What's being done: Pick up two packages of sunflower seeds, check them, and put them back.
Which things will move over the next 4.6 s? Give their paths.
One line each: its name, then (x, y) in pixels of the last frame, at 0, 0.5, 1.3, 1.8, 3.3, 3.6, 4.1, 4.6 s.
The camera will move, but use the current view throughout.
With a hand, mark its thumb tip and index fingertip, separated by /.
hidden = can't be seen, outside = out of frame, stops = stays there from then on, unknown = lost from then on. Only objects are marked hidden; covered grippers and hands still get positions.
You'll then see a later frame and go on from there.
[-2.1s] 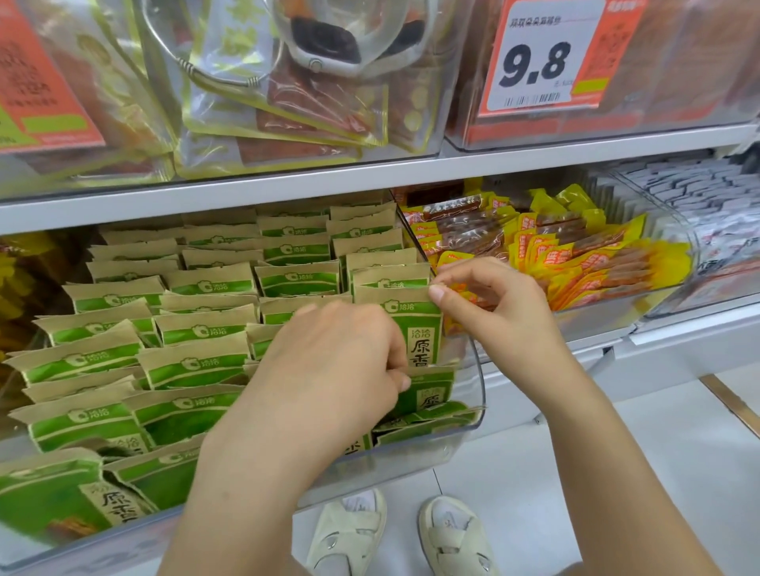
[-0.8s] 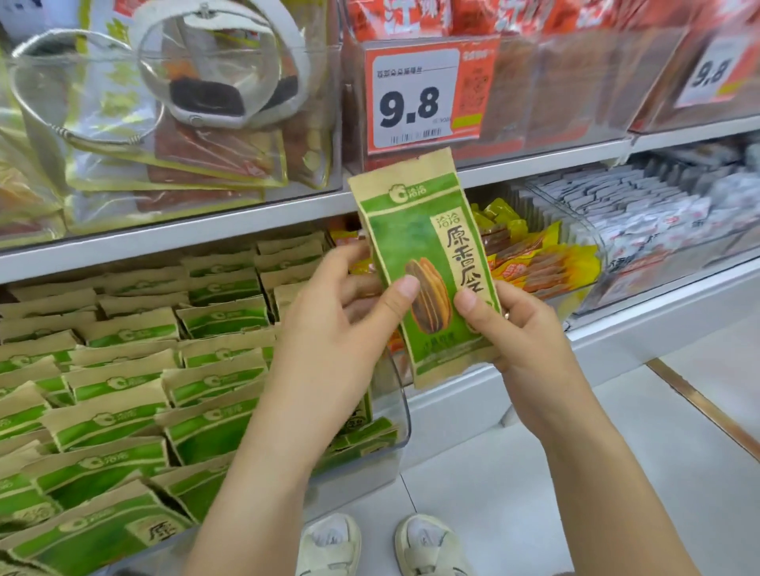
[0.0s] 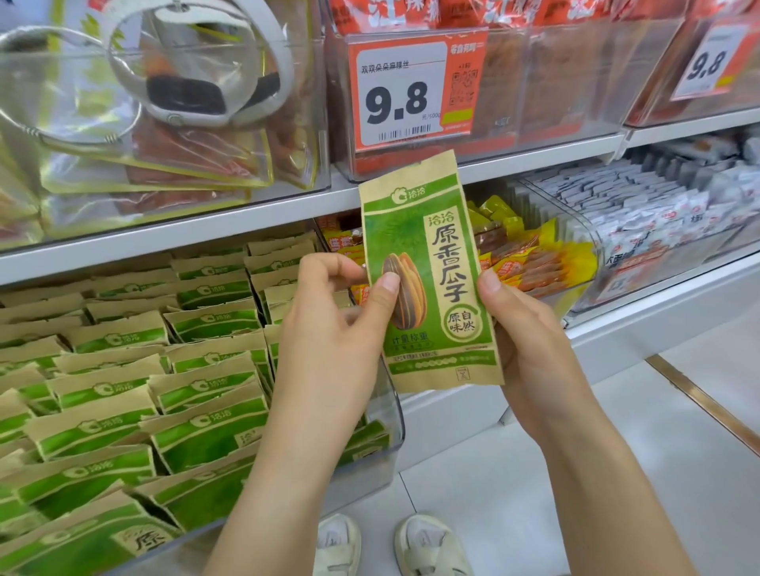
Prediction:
green sunflower seed packet: (430, 273) (413, 267) (454, 301) (434, 289) (451, 271) (472, 294) (467, 320) (469, 333)
left hand: (393, 269)/(372, 269) (380, 268)/(382, 280) (467, 316)/(445, 303) (424, 287)/(427, 290) (419, 313)/(441, 272) (426, 315)/(423, 253) (490, 290)/(437, 287) (462, 281)/(452, 289)
right hand: (467, 277)/(427, 282) (455, 281)/(408, 272) (466, 243)/(440, 269) (442, 303)/(429, 283) (491, 254)/(477, 245) (527, 252)/(508, 275) (516, 260)/(496, 272) (505, 265)/(492, 277)

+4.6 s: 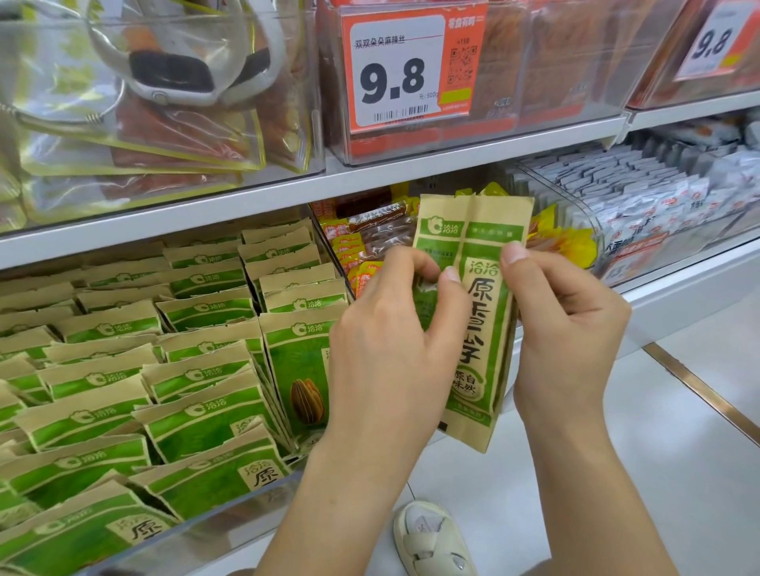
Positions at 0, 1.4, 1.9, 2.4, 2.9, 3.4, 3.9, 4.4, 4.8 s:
green sunflower seed packet: (467, 318) (430, 295) (517, 235) (491, 242) (480, 247) (311, 281) (288, 395) (307, 373) (297, 372)
green sunflower seed packet: (370, 428) (370, 428) (370, 428) (370, 428) (370, 428) (370, 428) (370, 428) (351, 426) (291, 321)
left hand: (460, 266)/(450, 274) (421, 231)/(420, 262) (483, 320)/(473, 304) (452, 306)/(476, 290) (404, 303)/(433, 305) (315, 280)/(291, 236) (300, 325)/(300, 322) (341, 399)/(333, 410) (282, 257)/(283, 263)
right hand: (504, 249)/(491, 262) (438, 303)/(415, 292) (495, 255)/(508, 238) (466, 263)/(504, 238) (485, 257)/(475, 229) (365, 293)/(358, 247) (337, 331)/(339, 330) (349, 327)/(338, 303) (365, 335)/(361, 297)

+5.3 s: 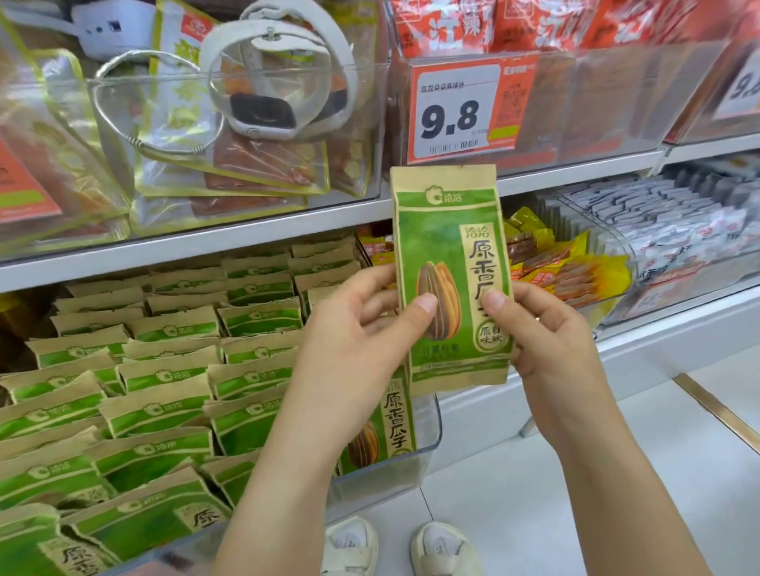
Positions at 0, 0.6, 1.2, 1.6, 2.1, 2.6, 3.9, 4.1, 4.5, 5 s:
green sunflower seed packet: (454, 279) (467, 290) (498, 319) (508, 320) (482, 276) (543, 252) (470, 346) (462, 348) (461, 350) (462, 357)
left hand: (433, 301)/(431, 262) (445, 296)/(428, 283) (501, 309)/(488, 320) (431, 299)/(432, 357) (492, 272)/(468, 294) (502, 323)/(498, 326) (492, 293)/(457, 275) (479, 289)/(438, 286) (448, 282)/(448, 295) (497, 290)/(453, 302)
right hand: (482, 304)/(468, 292) (506, 288)/(491, 274) (528, 257)/(498, 278) (541, 262)/(517, 285) (496, 331)/(470, 266) (530, 294)/(526, 246) (509, 286)/(475, 304) (495, 292)/(466, 299) (495, 289)/(460, 288) (488, 300)/(466, 296)

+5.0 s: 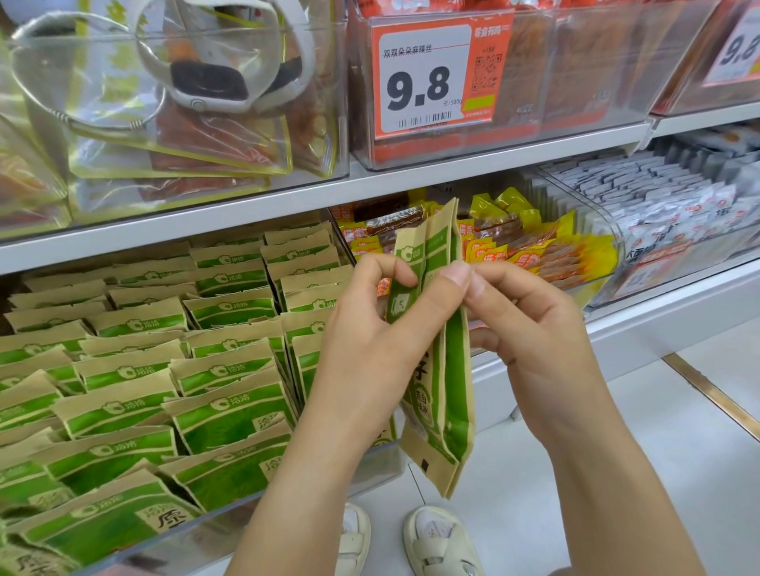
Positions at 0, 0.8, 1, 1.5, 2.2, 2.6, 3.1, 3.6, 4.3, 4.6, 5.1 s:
green sunflower seed packet: (435, 344) (492, 299) (492, 275) (447, 231) (449, 231) (420, 232) (362, 290) (347, 407) (359, 413) (366, 414) (366, 414)
left hand: (465, 272)/(426, 286) (518, 354)/(463, 310) (517, 331)/(460, 316) (463, 292)/(435, 289) (435, 284)/(433, 282) (448, 271)/(423, 237) (353, 303)/(342, 278) (337, 332)/(319, 349) (359, 362)/(347, 369) (238, 307)/(246, 277) (259, 290)/(229, 260)
right hand: (460, 283)/(436, 279) (536, 251)/(529, 274) (541, 238)/(528, 246) (471, 294)/(461, 251) (464, 318)/(459, 253) (426, 322)/(464, 234) (407, 344)/(400, 283) (372, 363)/(368, 348) (376, 370)/(380, 367) (291, 328)/(291, 302) (245, 306)/(261, 254)

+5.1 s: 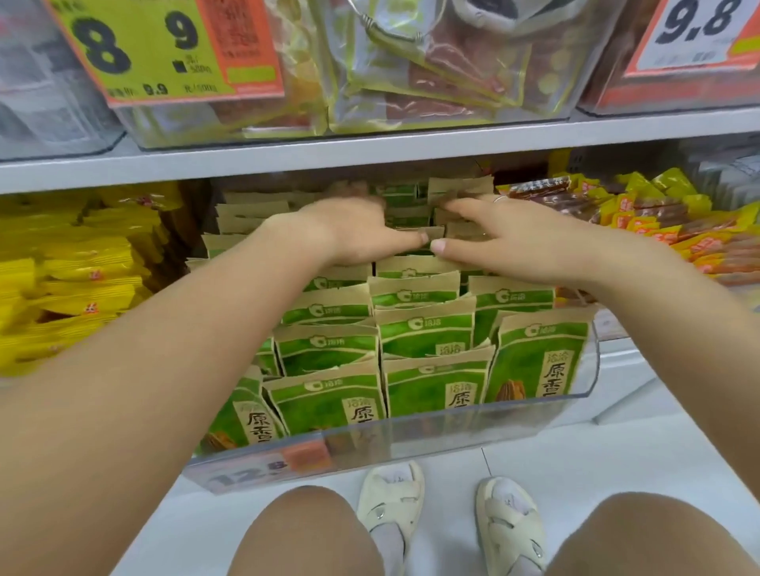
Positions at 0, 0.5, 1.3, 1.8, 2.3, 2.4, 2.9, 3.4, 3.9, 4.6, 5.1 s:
green sunflower seed packet: (401, 194) (386, 213) (406, 229) (485, 100) (560, 443) (544, 514) outside outside outside outside outside
left hand: (430, 231)/(388, 202) (440, 264)/(413, 272) (435, 270)/(406, 254) (414, 275)/(382, 250) (601, 438)/(559, 381) (557, 536)/(527, 436) outside outside/(491, 563) outside outside/(390, 504) outside/(438, 530)
right hand: (428, 241)/(432, 198) (401, 212)/(391, 162) (428, 197)/(408, 192) (595, 10)/(564, 26) (591, 277)/(626, 279) (569, 341)/(585, 319) outside outside outside outside outside

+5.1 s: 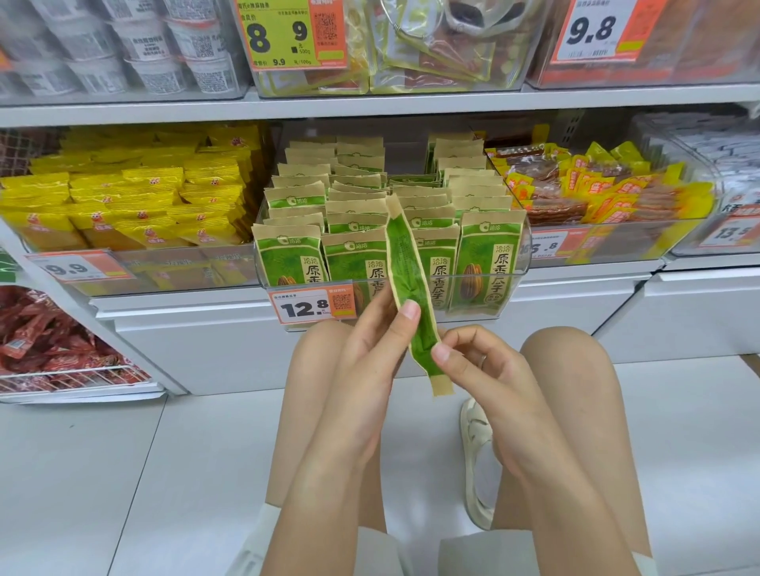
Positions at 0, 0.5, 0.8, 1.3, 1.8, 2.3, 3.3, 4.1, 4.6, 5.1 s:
green sunflower seed packet: (414, 295) (435, 332) (457, 357) (438, 367) (437, 369) (431, 372) (417, 282) (423, 281) (417, 294) (448, 272)
left hand: (412, 309)/(418, 288) (407, 327)/(432, 323) (435, 343)/(432, 316) (444, 316)/(424, 322) (425, 313)/(429, 322) (430, 317)/(412, 326) (436, 328)/(407, 317) (422, 324)/(412, 321) (416, 310)/(411, 299) (420, 266)/(428, 254)
right hand: (423, 353)/(436, 355) (480, 315)/(469, 297) (492, 311)/(479, 321) (467, 323)/(453, 328) (467, 323)/(450, 330) (437, 340)/(428, 333) (443, 347)/(448, 336) (447, 344)/(440, 344) (417, 358)/(444, 290) (473, 252)/(461, 245)

